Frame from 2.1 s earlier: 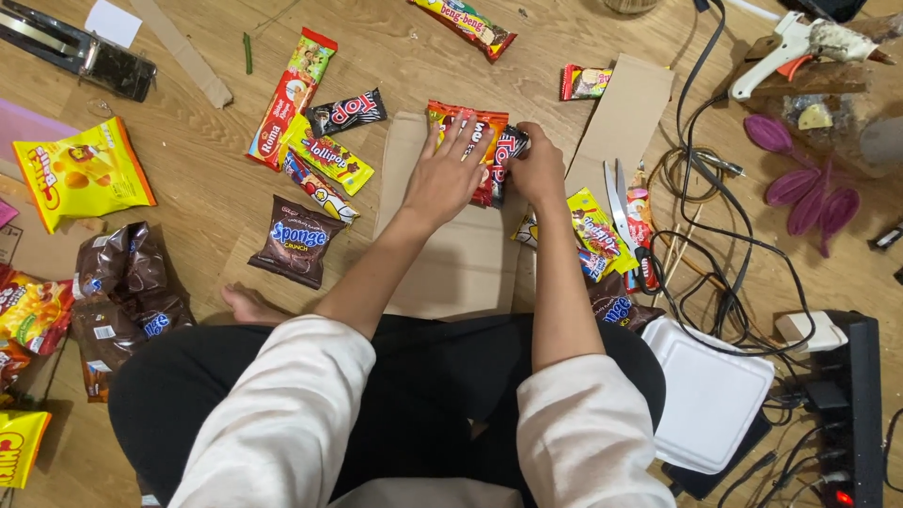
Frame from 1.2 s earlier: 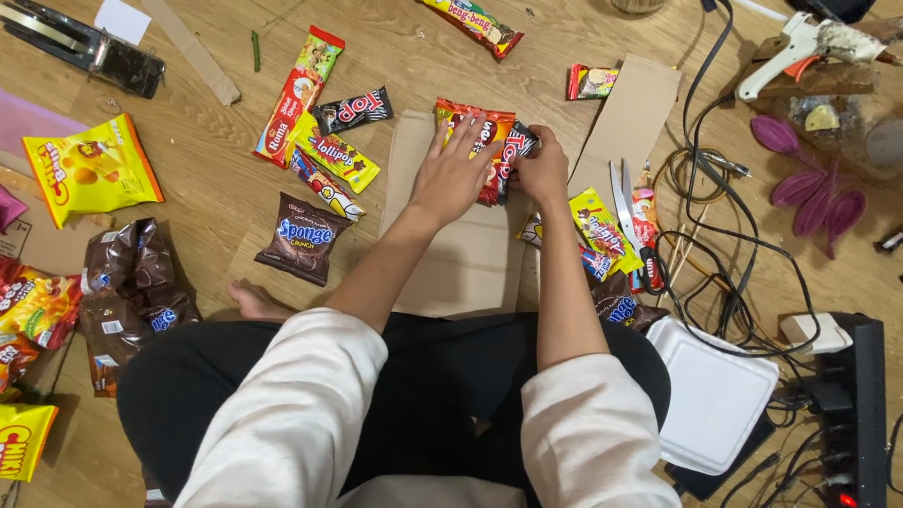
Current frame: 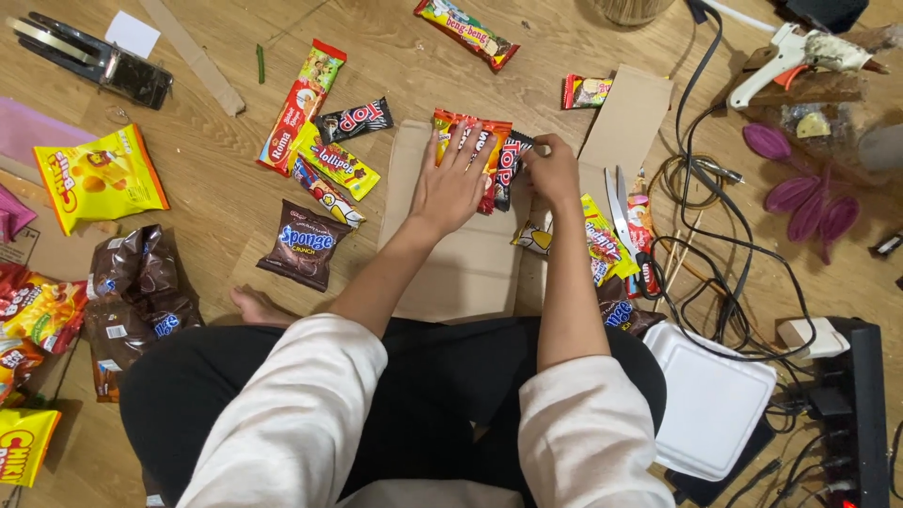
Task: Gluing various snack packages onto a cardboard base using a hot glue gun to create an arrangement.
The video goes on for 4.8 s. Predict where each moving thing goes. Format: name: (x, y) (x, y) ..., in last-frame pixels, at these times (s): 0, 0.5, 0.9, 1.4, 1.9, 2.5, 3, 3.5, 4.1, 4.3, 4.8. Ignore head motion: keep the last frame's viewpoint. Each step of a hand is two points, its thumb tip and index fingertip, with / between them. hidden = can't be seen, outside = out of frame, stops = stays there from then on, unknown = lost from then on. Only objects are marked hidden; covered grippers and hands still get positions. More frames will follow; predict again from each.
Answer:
black Top chocolate bar: (509, 168) (516, 150) (468, 168) (461, 195) (486, 203) (483, 198) (472, 221) (457, 217) (439, 195) (434, 197) (452, 191)
left hand: (484, 174)/(498, 140) (505, 177)/(498, 120) (480, 193)/(461, 131) (420, 188)/(425, 194) (419, 192)/(430, 184) (436, 193)/(440, 198) (481, 244)/(468, 189) (470, 229)/(458, 185) (408, 171)/(414, 158) (402, 167)/(410, 166) (403, 165)/(418, 160)
right hand: (521, 152)/(533, 141) (532, 129)/(538, 127) (490, 120)/(494, 130) (500, 167)/(504, 174) (539, 191)/(526, 196) (534, 190)/(522, 189) (487, 202)/(488, 211) (507, 187)/(484, 195) (474, 196)/(468, 188) (473, 193)/(471, 192) (500, 182)/(493, 186)

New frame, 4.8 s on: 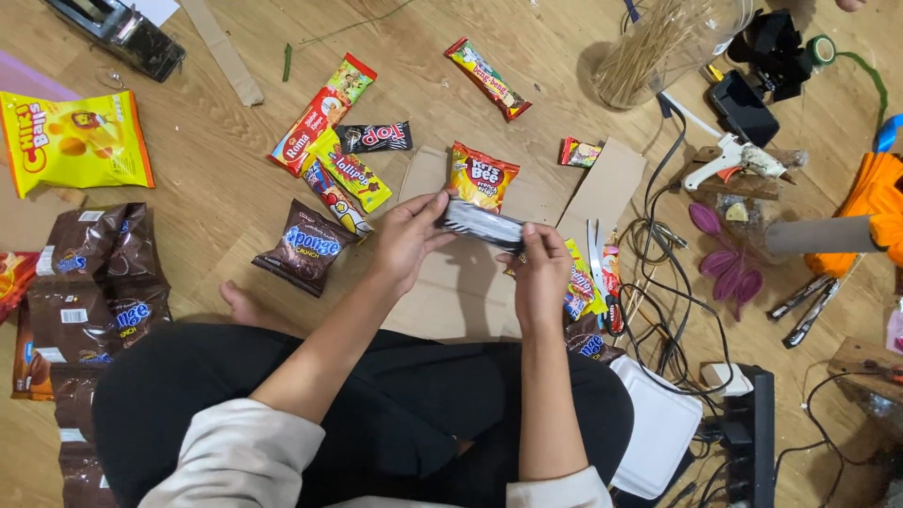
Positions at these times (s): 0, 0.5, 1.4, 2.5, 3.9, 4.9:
black Top chocolate bar: (484, 226) (487, 214) (428, 165) (459, 184) stops
white hot glue gun: (735, 157) (735, 157) (738, 169) (553, 234) (538, 222) (783, 176)
left hand: (446, 195)/(454, 192) (445, 201)/(445, 201) (402, 165)/(399, 169) (424, 193)/(420, 194) (426, 193)/(420, 193) (436, 191)/(428, 197)
right hand: (529, 224)/(521, 227) (528, 229)/(525, 228) (707, 176)/(744, 183) (565, 277)/(561, 289) (541, 252)/(523, 273) (760, 169)/(811, 165)

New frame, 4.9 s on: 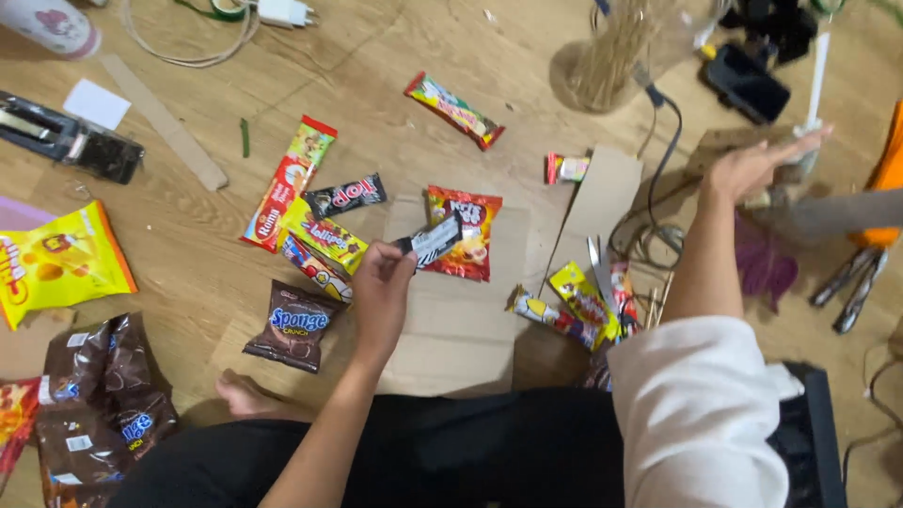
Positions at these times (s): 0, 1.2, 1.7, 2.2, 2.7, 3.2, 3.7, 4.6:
black Top chocolate bar: (430, 243) (446, 262) (577, 237) (527, 239) (501, 239) stops
white hot glue gun: (797, 148) (749, 139) stops
left hand: (408, 253)/(401, 262) (442, 276)/(436, 282) (434, 274)/(438, 277) (447, 291)/(451, 286) (449, 304)/(450, 299) (476, 320)/(477, 285) (481, 317)/(475, 281) (480, 315)/(473, 279)
right hand: (770, 140)/(828, 131) (451, 283)/(451, 283) (590, 231)/(590, 231) (550, 223)/(551, 218) (508, 223)/(510, 219) (507, 219)/(515, 214) (495, 233)/(505, 218) (506, 230)/(506, 215)

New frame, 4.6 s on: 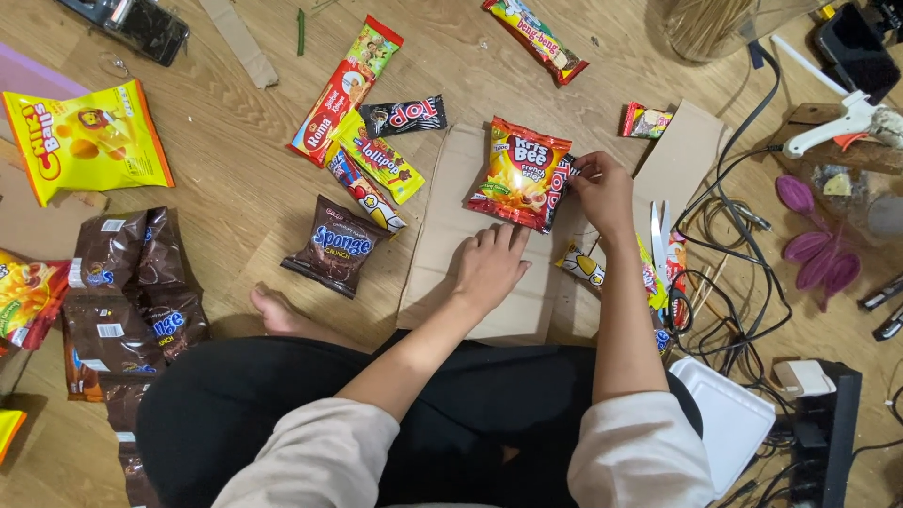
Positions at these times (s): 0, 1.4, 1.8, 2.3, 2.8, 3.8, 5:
black Top chocolate bar: (559, 188) (557, 193) (554, 190) (570, 169) (568, 173) (563, 180) (563, 180)
right hand: (569, 182)/(573, 167) (568, 184)/(557, 175) (573, 181)/(562, 171) (496, 179)/(534, 137) (539, 195)/(564, 160) (637, 481)/(648, 455) (648, 393)/(651, 374)

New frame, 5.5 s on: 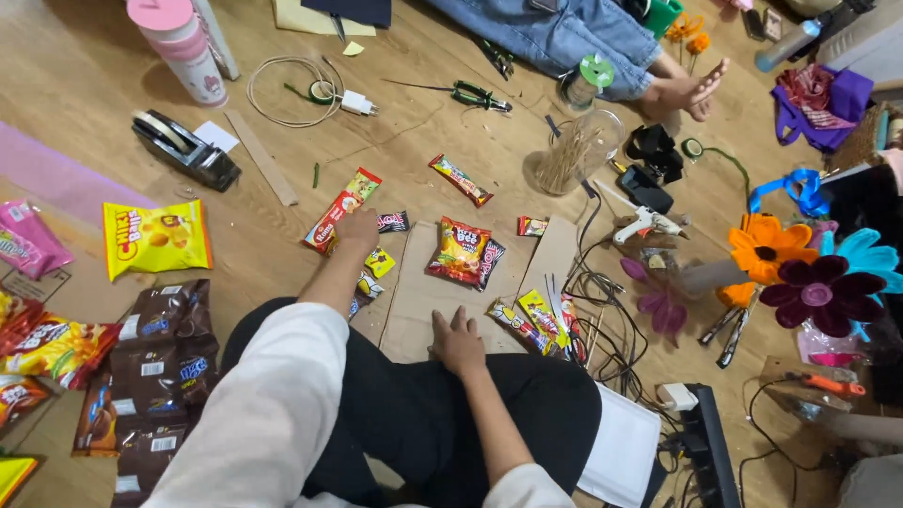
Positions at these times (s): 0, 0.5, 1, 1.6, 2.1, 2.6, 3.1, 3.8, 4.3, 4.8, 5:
left hand: (372, 228)/(371, 221) (393, 225)/(391, 214) (468, 259)/(475, 232) (472, 274)/(484, 246) stops
right hand: (433, 347)/(437, 315) (437, 332)/(438, 313) (485, 269)/(492, 249) (494, 262)/(498, 245) (480, 275)/(492, 241) (480, 283)/(493, 246) (481, 283)/(496, 243) (480, 285)/(495, 244) (479, 283)/(496, 244) (484, 277)/(502, 239) (486, 279)/(498, 242)

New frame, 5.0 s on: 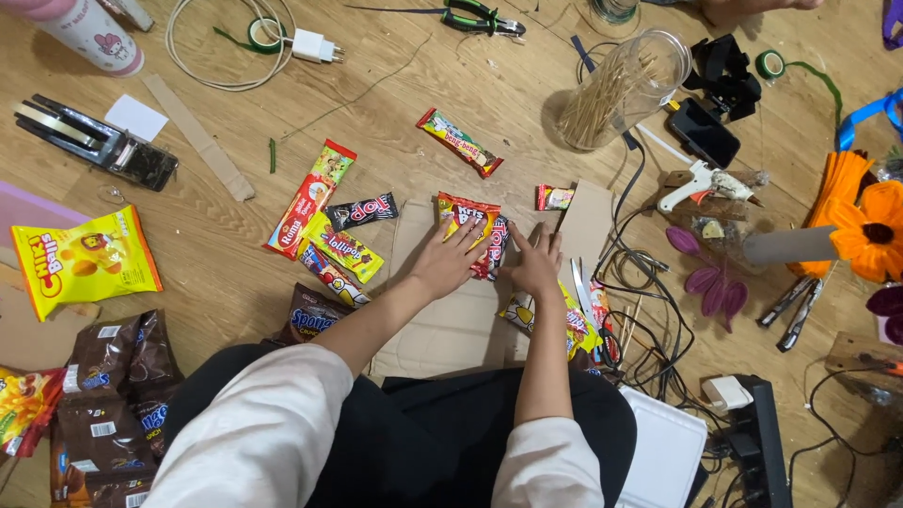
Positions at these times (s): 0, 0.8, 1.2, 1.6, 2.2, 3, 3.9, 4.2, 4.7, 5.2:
black Top chocolate bar: (361, 212) (379, 201) (375, 177) (412, 224) (465, 253) hidden hidden hidden hidden hidden
left hand: (476, 271)/(494, 238) (383, 207)/(375, 190) (372, 150)/(388, 149) (422, 185)/(436, 204) (466, 267)/(465, 239) (448, 261)/(457, 240) stops
right hand: (494, 273)/(509, 225) (572, 324)/(591, 305) (567, 300)/(568, 288) (503, 278)/(519, 241) (482, 273)/(494, 231) (486, 270)/(496, 229) (488, 274)/(504, 222) (482, 276)/(503, 224) (492, 273)/(505, 226) (485, 267)/(499, 228)

